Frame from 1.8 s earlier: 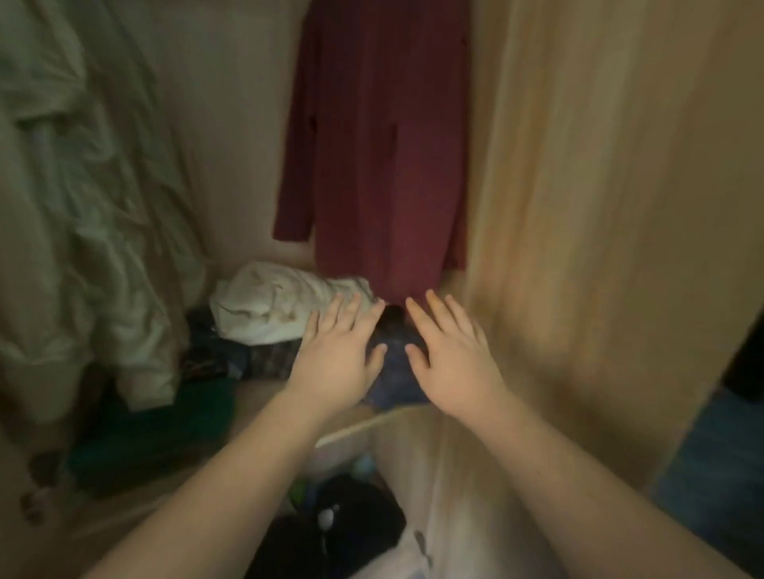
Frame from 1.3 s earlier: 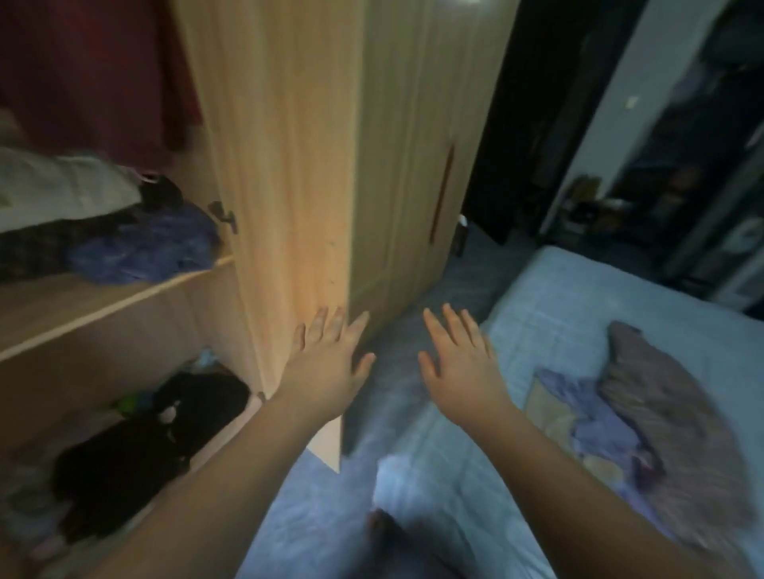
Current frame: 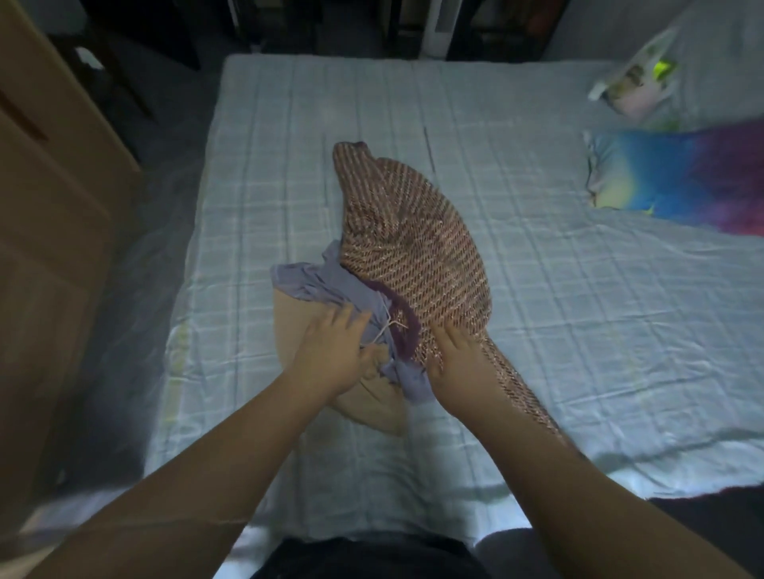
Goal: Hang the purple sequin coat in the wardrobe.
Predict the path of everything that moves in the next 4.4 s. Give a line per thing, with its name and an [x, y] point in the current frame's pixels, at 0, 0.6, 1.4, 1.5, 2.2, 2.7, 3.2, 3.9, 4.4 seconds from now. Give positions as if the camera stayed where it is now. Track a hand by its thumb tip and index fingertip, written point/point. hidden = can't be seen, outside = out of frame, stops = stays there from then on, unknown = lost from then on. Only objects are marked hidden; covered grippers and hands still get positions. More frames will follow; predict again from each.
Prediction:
purple sequin coat on a hanger: [415, 251] [413, 253] [423, 236] [426, 224] [540, 299] [599, 392] [525, 381] outside hidden
left hand: [379, 343]/[364, 312] [381, 334]/[375, 331] [380, 275]/[386, 244] [376, 267]/[379, 232] [595, 65]/[595, 69] unknown
right hand: [432, 359]/[437, 325] [421, 333]/[423, 323] [449, 304]/[449, 294] [466, 285]/[468, 278] outside unknown

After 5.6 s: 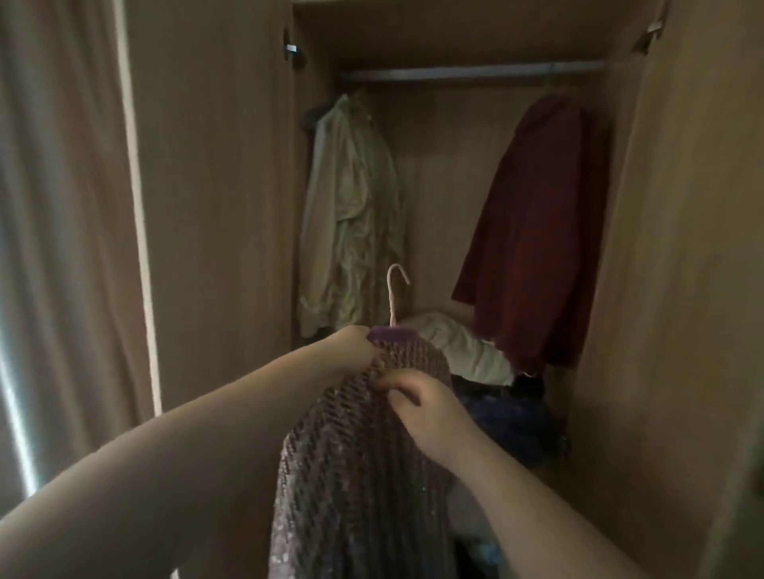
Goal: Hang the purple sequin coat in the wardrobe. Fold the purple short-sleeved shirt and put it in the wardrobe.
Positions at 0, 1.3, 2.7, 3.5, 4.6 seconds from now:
purple sequin coat on a hanger: [364, 460] [370, 201] [382, 203] [356, 261] hidden
left hand: [373, 353]/[381, 349] [370, 147]/[358, 146] [400, 201]/[401, 184] [421, 375]/[423, 352] unknown
right hand: [389, 388]/[375, 376] [408, 168]/[403, 162] [415, 201]/[417, 185] [440, 387]/[452, 369] unknown

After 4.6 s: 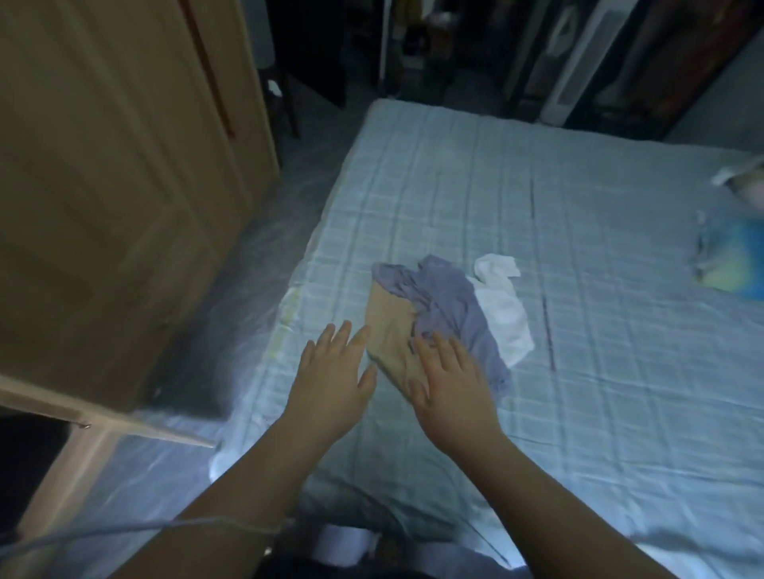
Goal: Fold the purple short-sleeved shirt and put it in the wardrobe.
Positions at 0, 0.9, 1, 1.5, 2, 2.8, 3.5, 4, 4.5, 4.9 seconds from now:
purple short-sleeved polo shirt: [451, 310] [448, 304] [451, 299] [493, 291] [695, 405] outside outside outside outside outside
left hand: [374, 361]/[365, 322] [460, 368]/[463, 362] [460, 367]/[462, 360] [512, 324]/[518, 319] [682, 311]/[682, 314] outside outside outside outside outside
right hand: [415, 377]/[421, 342] [482, 392]/[481, 382] [489, 378]/[485, 374] [553, 326]/[544, 325] [736, 384]/[732, 360] outside outside outside outside outside

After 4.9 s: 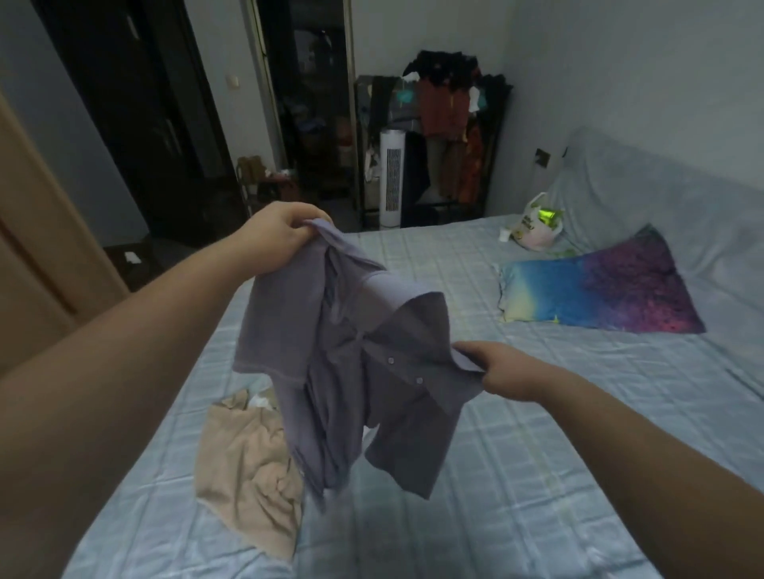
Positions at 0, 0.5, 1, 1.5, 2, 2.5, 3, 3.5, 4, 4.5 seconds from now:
purple short-sleeved polo shirt: [352, 364] [519, 362] [630, 407] [708, 575] outside outside outside [561, 466] [493, 447] [487, 455]
left hand: [317, 225]/[337, 232] [384, 251]/[397, 255] [417, 313]/[437, 306] [520, 387]/[485, 392] [437, 382]/[422, 391] [419, 424]/[431, 421] [426, 417]/[430, 420] [431, 361]/[435, 367] [411, 370]/[410, 374] [417, 366]/[414, 360]
right hand: [475, 387]/[441, 362] [560, 267]/[548, 275] [647, 243]/[640, 254] [744, 298]/outside outside outside/[760, 359] outside [598, 333]/[597, 339] [516, 353]/[519, 356] [506, 359]/[498, 350]

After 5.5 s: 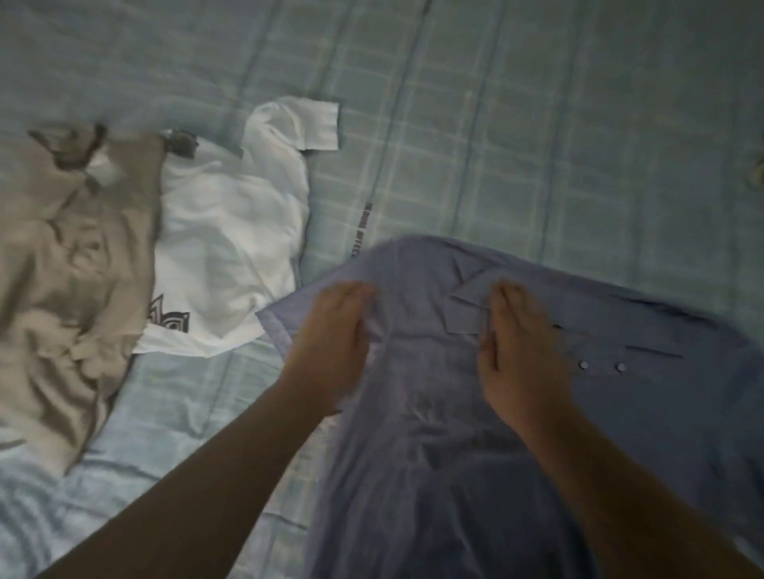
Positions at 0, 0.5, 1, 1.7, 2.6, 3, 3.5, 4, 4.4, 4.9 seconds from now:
purple short-sleeved polo shirt: [513, 442] [500, 436] [493, 445] [548, 455] [558, 490] [543, 467] [597, 476] [621, 486] [550, 481] [534, 529]
left hand: [359, 318]/[370, 289] [276, 330]/[278, 355] [278, 323]/[273, 336] [430, 342]/[427, 334] [507, 427]/[502, 371] outside outside [761, 506]/[758, 506] [643, 499]/[637, 455] [614, 561]/[601, 495]
right hand: [489, 333]/[500, 291] [357, 349]/[377, 308] [358, 349]/[378, 307] [450, 369]/[471, 322] [557, 411]/[558, 366] outside outside outside [680, 385]/[674, 350] [668, 483]/[675, 437]

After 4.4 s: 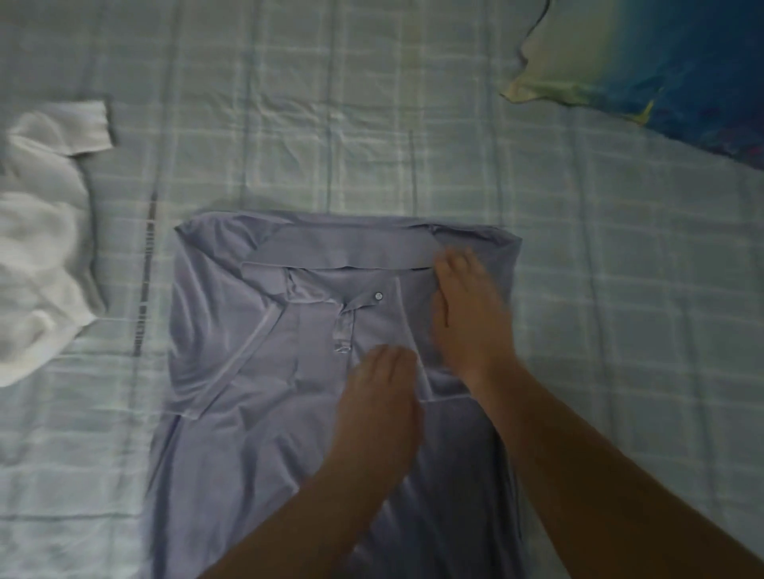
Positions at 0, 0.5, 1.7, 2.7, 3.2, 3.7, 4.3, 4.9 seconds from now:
purple short-sleeved polo shirt: [340, 406] [341, 452] [320, 521] [262, 548] [323, 351] [328, 316] [352, 324] [326, 307]
left hand: [410, 397]/[413, 361] [403, 457]/[401, 405] outside outside [103, 245]/[113, 252] [172, 215]/[163, 195] [265, 241]/[265, 206] [548, 246]/[504, 218]
right hand: [442, 291]/[441, 261] [438, 378]/[444, 337] outside outside [531, 263]/[531, 257] [479, 207]/[507, 197] [462, 241]/[477, 212] [499, 388]/[518, 396]

